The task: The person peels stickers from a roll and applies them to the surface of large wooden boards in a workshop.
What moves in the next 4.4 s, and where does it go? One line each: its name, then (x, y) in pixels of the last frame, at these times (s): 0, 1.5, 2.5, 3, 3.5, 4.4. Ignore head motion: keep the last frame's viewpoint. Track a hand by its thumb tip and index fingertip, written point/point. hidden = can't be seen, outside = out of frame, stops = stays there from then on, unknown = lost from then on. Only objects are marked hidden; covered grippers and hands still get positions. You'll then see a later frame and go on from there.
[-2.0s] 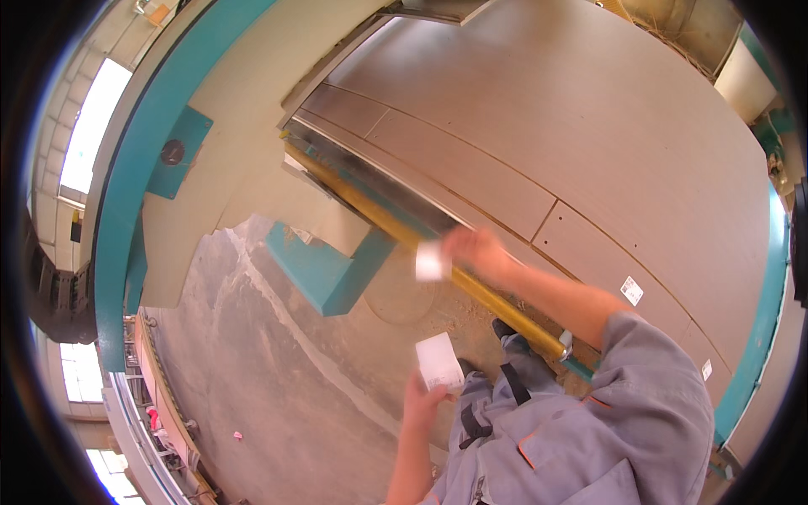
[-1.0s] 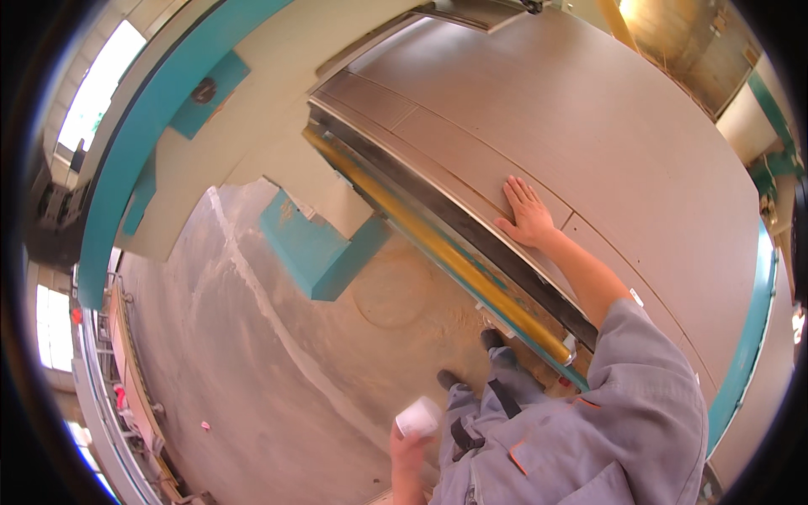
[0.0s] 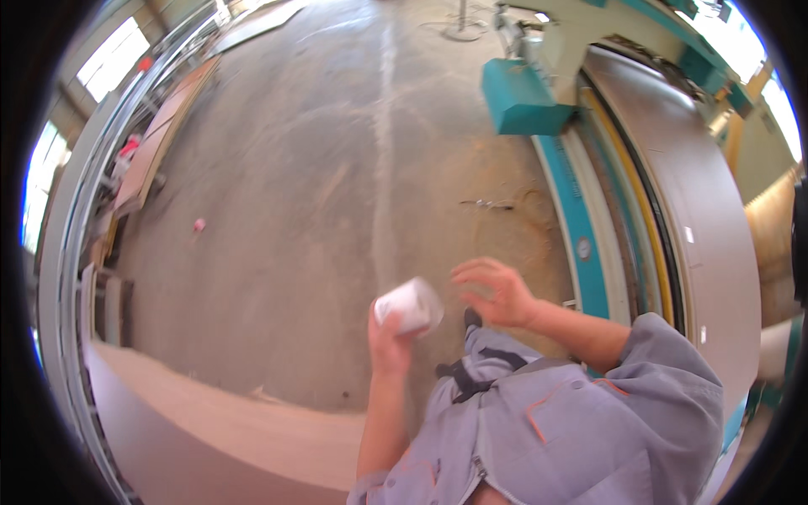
white sticker roll: (408, 308) (542, 90) (540, 145) (550, 128) (493, 127) (476, 149)
white printed sticker: hidden (598, 61) (651, 92) (642, 98) stops
left hand: (396, 314)/(392, 295) (536, 88)/(535, 86) (548, 138)/(524, 141) (551, 124)/(543, 126) (488, 119)/(487, 123) (478, 133)/(482, 144)
right hand: (469, 300)/(461, 285) (605, 73)/(605, 76) (650, 103)/(652, 102) (631, 111)/(640, 106) (574, 149)/(579, 153) (507, 187)/(508, 190)

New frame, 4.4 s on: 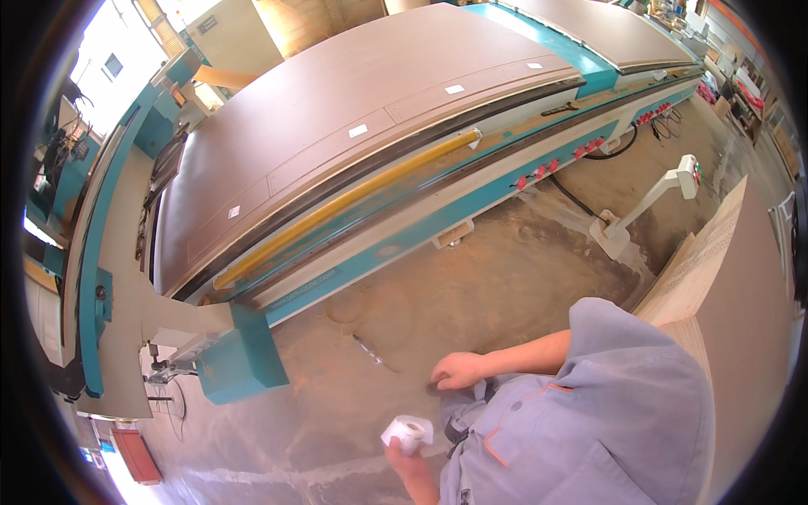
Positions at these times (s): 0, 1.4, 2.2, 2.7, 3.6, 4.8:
white sticker roll: (408, 434) outside (183, 482) (152, 438) (118, 353) (119, 304)
white printed sticker: hidden hidden hidden (153, 407) (156, 294) (157, 294)
left hand: (391, 441)/(393, 427) outside (185, 490)/(182, 480) (150, 444)/(152, 438) (113, 356)/(118, 355) (117, 304)/(122, 303)
right hand: (440, 387)/(436, 381) outside (165, 474)/(166, 474) (146, 405)/(148, 406) (142, 300)/(144, 296) (145, 364)/(149, 367)

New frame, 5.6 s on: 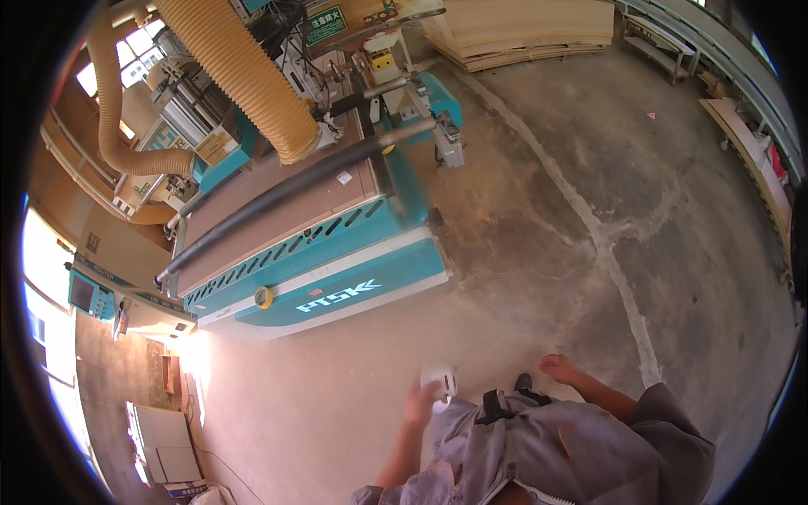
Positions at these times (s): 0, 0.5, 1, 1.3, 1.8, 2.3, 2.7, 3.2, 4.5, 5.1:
white sticker roll: (439, 385) (577, 261) (576, 143) (541, 108) (527, 77) (549, 100) (541, 106) (547, 104) (549, 120) (530, 142)
left hand: (433, 382)/(436, 370) (577, 260)/(563, 241) (580, 147)/(569, 137) (544, 110)/(533, 104) (535, 79)/(515, 74) (563, 99)/(545, 103) (558, 109)/(541, 111) (562, 103)/(545, 109) (563, 122)/(550, 126) (539, 142)/(528, 144)
right hand: (539, 366)/(539, 363) (637, 372)/(633, 372) (649, 340)/(646, 343) (651, 268)/(648, 271) (637, 238)/(636, 242) (632, 195)/(630, 197) (613, 199)/(611, 200) (618, 191)/(618, 192) (609, 202)/(608, 203) (585, 207)/(584, 210)

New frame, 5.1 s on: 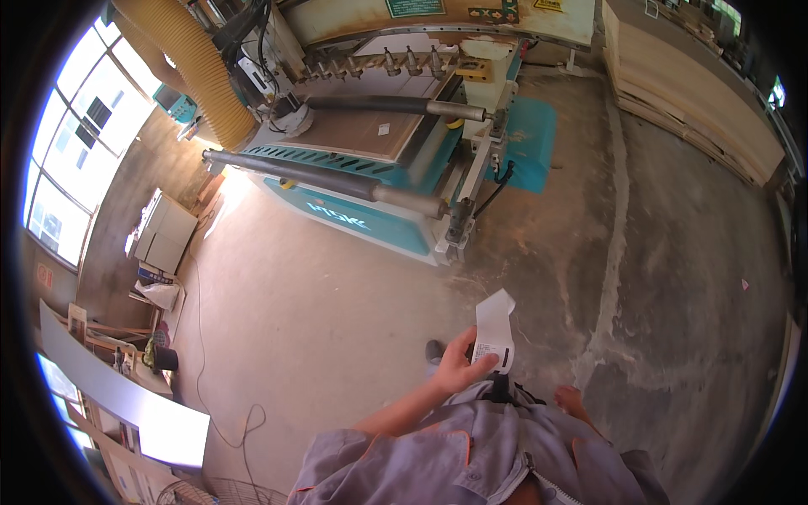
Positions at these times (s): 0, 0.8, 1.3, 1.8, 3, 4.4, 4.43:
white sticker roll: (494, 341) (402, 369) (400, 379) (341, 431) (343, 425) (340, 413) (335, 414)
left hand: (495, 357)/(493, 337) (403, 393)/(393, 391) (398, 397)/(392, 393) (339, 438)/(338, 439) (342, 433)/(341, 432) (338, 427)/(339, 426) (336, 426)/(339, 425)
right hand: (558, 391)/(555, 390) (555, 387)/(556, 385) (533, 392)/(531, 394) (484, 417)/(483, 417) (487, 424)/(487, 423) (471, 430)/(474, 430) (469, 430)/(472, 431)

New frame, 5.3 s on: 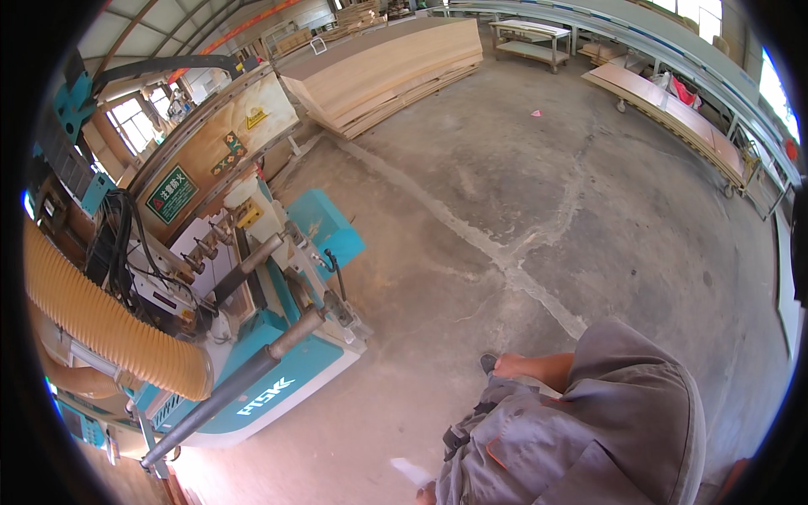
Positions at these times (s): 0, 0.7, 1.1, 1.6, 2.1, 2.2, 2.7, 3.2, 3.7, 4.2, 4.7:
white sticker roll: (415, 476) (435, 483) (428, 487) (367, 502) (300, 451) (287, 443) (253, 433) (210, 443) (183, 418) (170, 444) (179, 456)
white printed sticker: hidden hidden hidden hidden hidden hidden (224, 354) (208, 330) stops
left hand: (428, 476)/(429, 475) (440, 480)/(440, 478) (426, 493)/(423, 486) (363, 499)/(357, 486) (305, 453)/(303, 444) (295, 444)/(292, 439) (259, 440)/(262, 437) (210, 448)/(217, 447) (179, 422)/(189, 420) (171, 448)/(178, 444) (181, 461)/(182, 459)
right hand: (495, 374)/(500, 374) (504, 380)/(507, 379) (492, 405)/(490, 399) (389, 497)/(365, 497) (305, 441)/(294, 438) (288, 434)/(279, 431) (217, 350)/(220, 350) (206, 342)/(203, 330) (211, 362)/(205, 345) (174, 444)/(167, 442) (153, 429)/(154, 429)

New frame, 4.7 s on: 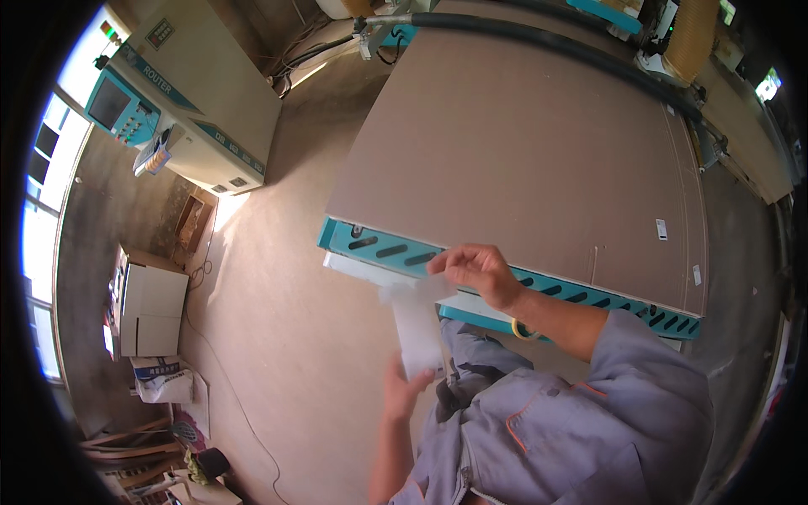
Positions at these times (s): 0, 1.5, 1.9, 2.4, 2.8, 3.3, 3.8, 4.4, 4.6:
white sticker roll: (420, 347) (368, 339) (369, 335) (362, 321) (358, 329) (353, 337) (353, 347) (334, 331) (324, 348)
white printed sticker: (436, 285) (456, 142) stops
left hand: (429, 371)/(416, 351) (369, 348)/(360, 350) (371, 337)/(363, 343) (366, 325)/(358, 330) (360, 339)/(353, 342) (352, 342)/(346, 345) (352, 360)/(348, 363) (332, 349)/(329, 349) (320, 367)/(316, 370)
right hand: (449, 282)/(447, 283) (451, 185)/(454, 153) (449, 190)/(455, 159) (434, 146)/(443, 118) (417, 139)/(429, 110) (417, 119)/(427, 90) (409, 164)/(420, 127) (380, 324)/(379, 305) (402, 302)/(404, 292)

